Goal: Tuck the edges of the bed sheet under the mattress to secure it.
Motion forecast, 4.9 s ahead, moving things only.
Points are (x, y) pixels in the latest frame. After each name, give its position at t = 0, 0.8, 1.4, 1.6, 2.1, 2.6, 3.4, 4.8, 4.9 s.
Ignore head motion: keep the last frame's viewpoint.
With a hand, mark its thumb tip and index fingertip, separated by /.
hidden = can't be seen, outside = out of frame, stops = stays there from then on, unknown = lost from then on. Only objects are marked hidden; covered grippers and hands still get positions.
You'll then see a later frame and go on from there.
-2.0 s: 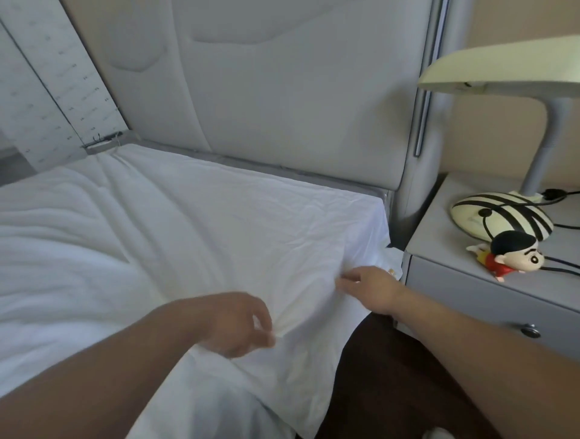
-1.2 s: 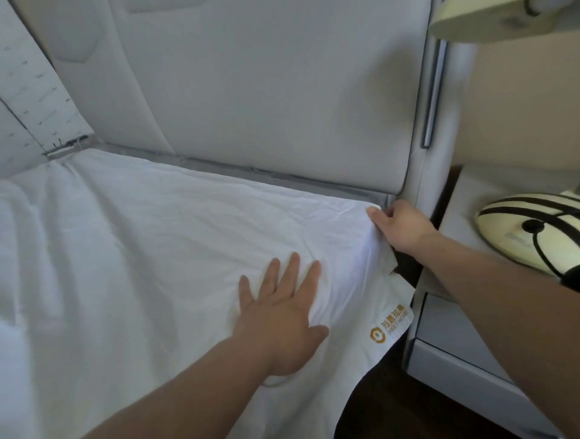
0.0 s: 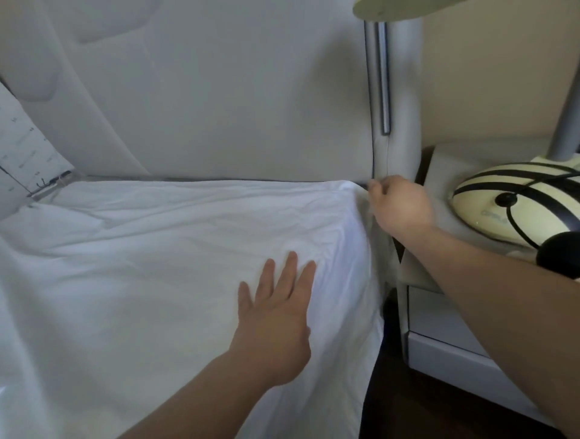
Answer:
white bed sheet: (163, 290) (146, 296) (77, 319) (64, 329) outside outside outside outside outside
left hand: (301, 319)/(308, 256) (297, 338)/(282, 273) (243, 336)/(236, 290) (236, 378)/(214, 320) (185, 357)/(180, 334) outside unknown
right hand: (374, 180)/(380, 197) (354, 209)/(369, 225) (267, 219)/(280, 200) (270, 231)/(288, 210) (218, 291)/(235, 257) outside/(119, 436) outside (147, 418)/(182, 375) (197, 338)/(222, 310)

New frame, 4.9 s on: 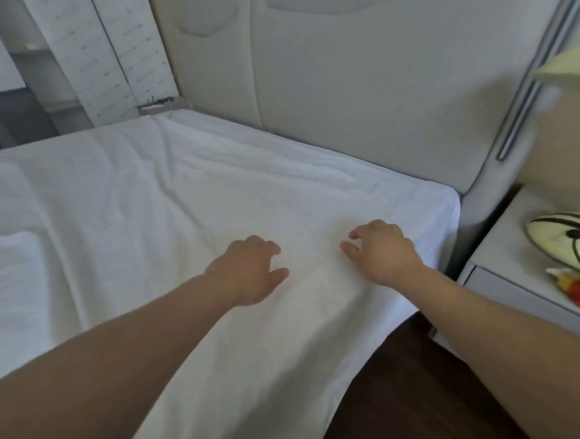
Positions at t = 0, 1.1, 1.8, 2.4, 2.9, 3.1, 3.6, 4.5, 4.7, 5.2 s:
white bed sheet: (172, 231) (221, 209) (14, 301) outside outside outside outside outside outside outside
left hand: (287, 271)/(276, 252) (297, 263)/(284, 237) (189, 407)/(184, 368) outside outside outside outside outside outside outside
right hand: (344, 241)/(352, 234) (372, 197)/(386, 184) (217, 367)/(223, 326) outside outside outside outside outside outside outside/(33, 418)

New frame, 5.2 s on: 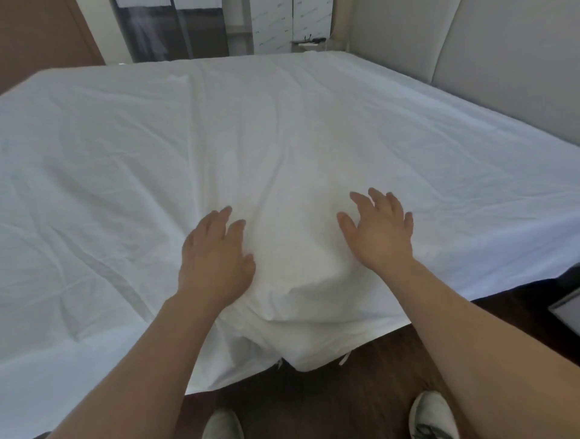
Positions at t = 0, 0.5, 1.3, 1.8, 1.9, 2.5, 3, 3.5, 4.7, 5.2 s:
white bed sheet: (263, 158) (282, 156) (307, 152) (171, 186) (147, 188) (49, 201) (69, 197) (74, 190) (73, 196) outside
left hand: (252, 255)/(241, 220) (306, 283)/(276, 282) (343, 238)/(331, 209) (173, 367)/(186, 328) (112, 386)/(129, 345) (5, 394)/(24, 381) outside/(10, 365) (60, 357)/(60, 320) (62, 382)/(80, 335) outside
right hand: (340, 214)/(351, 201) (388, 243)/(386, 255) (377, 232)/(385, 216) (226, 329)/(240, 300) (181, 353)/(205, 315) (116, 357)/(148, 297) (210, 326)/(248, 283) (204, 330)/(238, 285) (175, 314)/(196, 253) (34, 375)/(47, 331)

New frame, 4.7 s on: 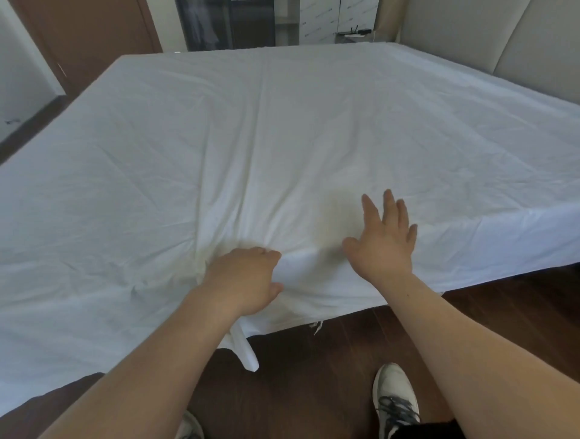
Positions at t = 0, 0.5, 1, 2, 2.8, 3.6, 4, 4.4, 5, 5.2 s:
white bed sheet: (285, 145) (225, 162) (158, 179) (158, 178) (119, 173) (27, 192) outside outside outside outside
left hand: (282, 281)/(277, 254) (159, 291)/(165, 275) (174, 266)/(174, 266) (58, 289)/(56, 296) (53, 302)/(73, 277) outside outside outside outside outside
right hand: (353, 241)/(368, 195) (272, 271)/(265, 245) (231, 252)/(224, 237) (208, 281)/(231, 246) (164, 284)/(172, 282) (54, 305)/(76, 262) outside/(2, 283) outside outside outside

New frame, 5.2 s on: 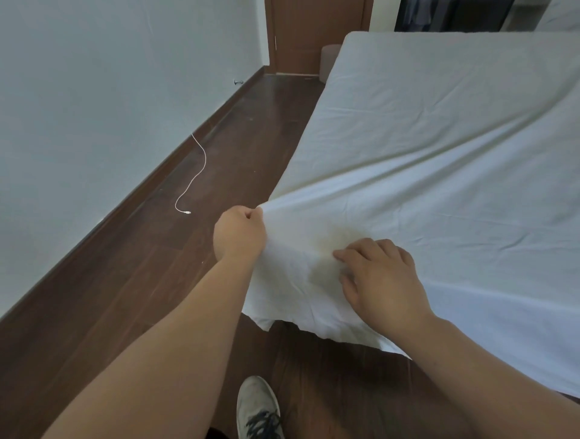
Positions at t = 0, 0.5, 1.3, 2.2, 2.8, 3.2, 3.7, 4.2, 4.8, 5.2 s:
white bed sheet: (453, 163) (542, 157) outside outside (492, 128) (459, 82) outside stops
left hand: (253, 210)/(256, 230) (361, 235)/(320, 227) outside outside (281, 179)/(267, 194) (287, 157)/(280, 169) outside outside outside outside
right hand: (348, 277)/(341, 258) (408, 274)/(423, 239) outside outside (353, 203)/(352, 188) (340, 193)/(349, 174) outside/(461, 12) outside outside outside

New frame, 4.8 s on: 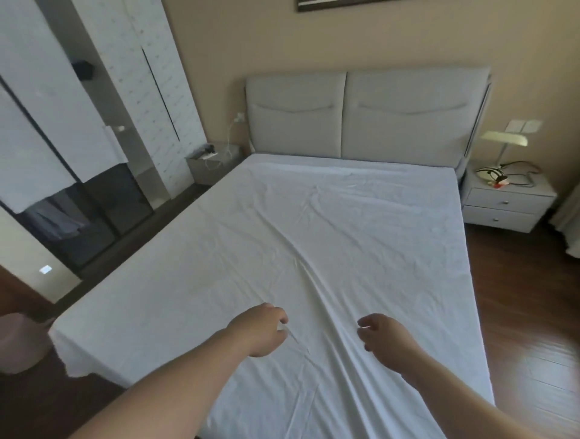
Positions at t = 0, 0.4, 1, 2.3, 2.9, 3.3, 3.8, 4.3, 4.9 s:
white bed sheet: (308, 249) (308, 249) (308, 249) (284, 316) (261, 248) stops
left hand: (288, 327)/(287, 316) (229, 311)/(237, 301) (187, 402)/(181, 410) (188, 411)/(190, 420) (200, 392)/(206, 364) (152, 398)/(161, 389) (110, 282)/(129, 275) (21, 250)/(42, 244) outside
right hand: (363, 330)/(360, 323) (302, 324)/(303, 319) outside outside (232, 407)/(249, 386) (208, 424)/(221, 411) (158, 301)/(179, 286) (70, 254)/(94, 240) (6, 268)/(31, 258)

